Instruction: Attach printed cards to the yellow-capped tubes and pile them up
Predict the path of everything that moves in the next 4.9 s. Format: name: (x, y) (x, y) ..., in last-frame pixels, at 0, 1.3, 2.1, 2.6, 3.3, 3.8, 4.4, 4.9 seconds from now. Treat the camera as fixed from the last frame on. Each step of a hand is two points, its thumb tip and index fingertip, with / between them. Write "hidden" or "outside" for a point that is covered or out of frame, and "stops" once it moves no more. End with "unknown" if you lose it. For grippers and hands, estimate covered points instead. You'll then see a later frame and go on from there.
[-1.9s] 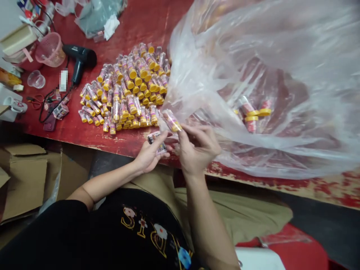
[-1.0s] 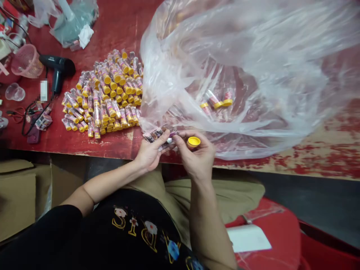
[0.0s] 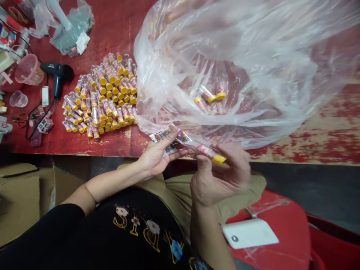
stack of printed cards: (163, 139) (133, 135) (150, 132) (154, 135) (153, 128) (158, 130) (162, 136) (158, 133)
yellow-capped tube: (209, 153) (142, 122) (137, 105) stops
yellow-capped tube: (206, 93) (206, 93) (212, 110) (184, 144) (195, 147) (206, 150) (215, 150) (184, 152)
left hand: (182, 129)/(176, 134) (144, 125)/(145, 127) (160, 126)/(159, 126) (171, 126)/(162, 129) (174, 120)/(161, 128) (175, 122)/(172, 128) (178, 131)/(177, 133) (180, 134)/(175, 133)
right hand: (201, 156)/(216, 144) (150, 125)/(148, 120) (207, 103)/(206, 100) (172, 133)/(174, 139) unknown

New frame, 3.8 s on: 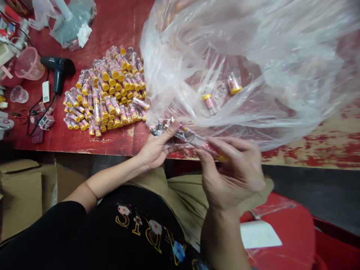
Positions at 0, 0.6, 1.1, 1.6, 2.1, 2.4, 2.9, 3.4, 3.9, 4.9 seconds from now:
stack of printed cards: (163, 130) (166, 135) (163, 133) (169, 141) (152, 140) (135, 143) (159, 129) (187, 126) (190, 127) (186, 132)
yellow-capped tube: (215, 153) (225, 153) (190, 154) (189, 143) (169, 126) (135, 105) hidden hidden hidden hidden
yellow-capped tube: (210, 103) (210, 103) (210, 103) (210, 103) (210, 103) (210, 103) (248, 99) (244, 141) (295, 161) (212, 143)
left hand: (182, 122)/(178, 127) (184, 131)/(183, 133) (187, 135)/(180, 133) (199, 149)/(185, 143) (166, 133)/(167, 135) (145, 138)/(147, 139) (172, 124)/(172, 124) (216, 125)/(192, 125) (231, 120)/(211, 119) (225, 133)/(205, 132)
right hand: (198, 150)/(209, 141) (219, 156)/(246, 148) (197, 168)/(202, 160) (192, 156)/(198, 145) (178, 134)/(178, 126) (144, 106)/(138, 102) (211, 104)/(216, 103) (216, 126)/(210, 129) (325, 161)/(310, 139) (215, 164)/(235, 152)

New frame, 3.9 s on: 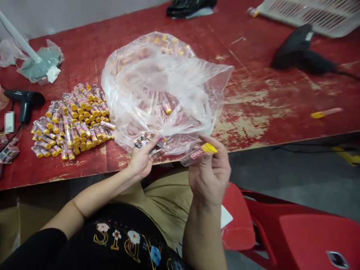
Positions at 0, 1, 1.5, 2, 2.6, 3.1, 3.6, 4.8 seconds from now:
stack of printed cards: (145, 141) (142, 145) (130, 152) (115, 153) (107, 157) (129, 139) (139, 141) (140, 146)
yellow-capped tube: (198, 154) (158, 150) (144, 149) (125, 143) (106, 132) hidden hidden hidden
yellow-capped tube: (166, 106) (166, 106) (166, 106) (166, 106) (162, 126) (157, 147) (168, 147) (167, 158)
left hand: (164, 134)/(156, 134) (159, 142)/(155, 143) (146, 150)/(144, 150) (122, 145)/(127, 148) (116, 149)/(119, 151) (142, 131)/(136, 134) (152, 134)/(143, 136) (160, 147)/(153, 144)
right hand: (205, 151)/(200, 140) (165, 165)/(170, 154) (152, 156)/(152, 150) (131, 145)/(130, 140) (150, 115)/(147, 110) (142, 141)/(145, 140) (154, 138)/(151, 139) (169, 168)/(170, 150)

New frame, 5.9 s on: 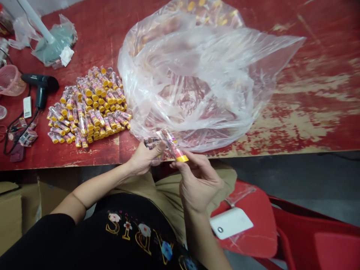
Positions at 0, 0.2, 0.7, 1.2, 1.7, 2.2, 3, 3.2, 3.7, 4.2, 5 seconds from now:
stack of printed cards: (154, 144) (156, 148) (155, 157) (136, 148) (119, 147) (125, 147) (178, 141) (200, 141) (188, 148) stops
yellow-capped tube: (174, 147) (175, 149) (167, 146) (137, 133) hidden hidden hidden hidden hidden hidden hidden
yellow-capped tube: hidden hidden hidden hidden hidden (157, 106) (232, 163) (254, 169) (298, 180) (272, 169) (238, 168)
left hand: (172, 143)/(166, 152) (173, 141)/(166, 149) (174, 152)/(172, 157) (141, 137)/(148, 144) (130, 141)/(132, 141) (139, 144)/(136, 143) (212, 141)/(193, 140) (240, 139)/(206, 148) (213, 142)/(194, 155) (211, 149)/(197, 158) (214, 146)/(200, 156)
right hand: (173, 160)/(185, 152) (174, 160)/(183, 149) (174, 157)/(181, 150) (152, 140)/(150, 134) (173, 97)/(168, 95) (155, 106)/(157, 102) (211, 149)/(206, 149) (230, 152)/(220, 157) (323, 186)/(309, 155) (295, 179)/(291, 156) (239, 169)/(254, 163)

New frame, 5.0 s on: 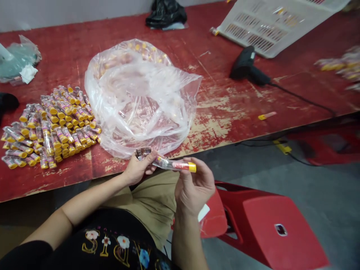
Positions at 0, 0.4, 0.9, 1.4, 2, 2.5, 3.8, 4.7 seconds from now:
stack of printed cards: (146, 154) (141, 153) (123, 158) (96, 168) (99, 154) (126, 156) (152, 151) (142, 151)
yellow-capped tube: (181, 166) (158, 158) (136, 154) (89, 134) hidden hidden hidden hidden
yellow-capped tube: hidden hidden hidden hidden hidden (146, 162) (222, 174) (175, 167)
left hand: (161, 151)/(157, 160) (162, 158)/(155, 159) (140, 160)/(135, 162) (100, 158)/(106, 161) (107, 144)/(110, 148) (140, 147)/(136, 147) (174, 146)/(158, 151) (161, 148)/(153, 153)
right hand: (181, 166)/(190, 160) (163, 172)/(167, 160) (141, 161)/(142, 154) (95, 136)/(93, 133) unknown

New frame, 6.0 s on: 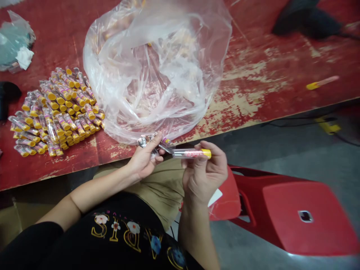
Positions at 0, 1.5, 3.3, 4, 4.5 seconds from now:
stack of printed cards: (149, 143) (121, 145) (105, 144) (129, 139) (124, 138)
yellow-capped tube: (192, 154) (136, 143) hidden hidden hidden
left hand: (171, 134)/(160, 141) (131, 135)/(133, 143) (112, 133)/(117, 138) (140, 127)/(141, 130) (137, 130)/(129, 132)
right hand: (200, 153)/(202, 144) (141, 144)/(143, 141) (133, 86)/(135, 80) (145, 135)/(145, 139) (148, 128)/(144, 134)

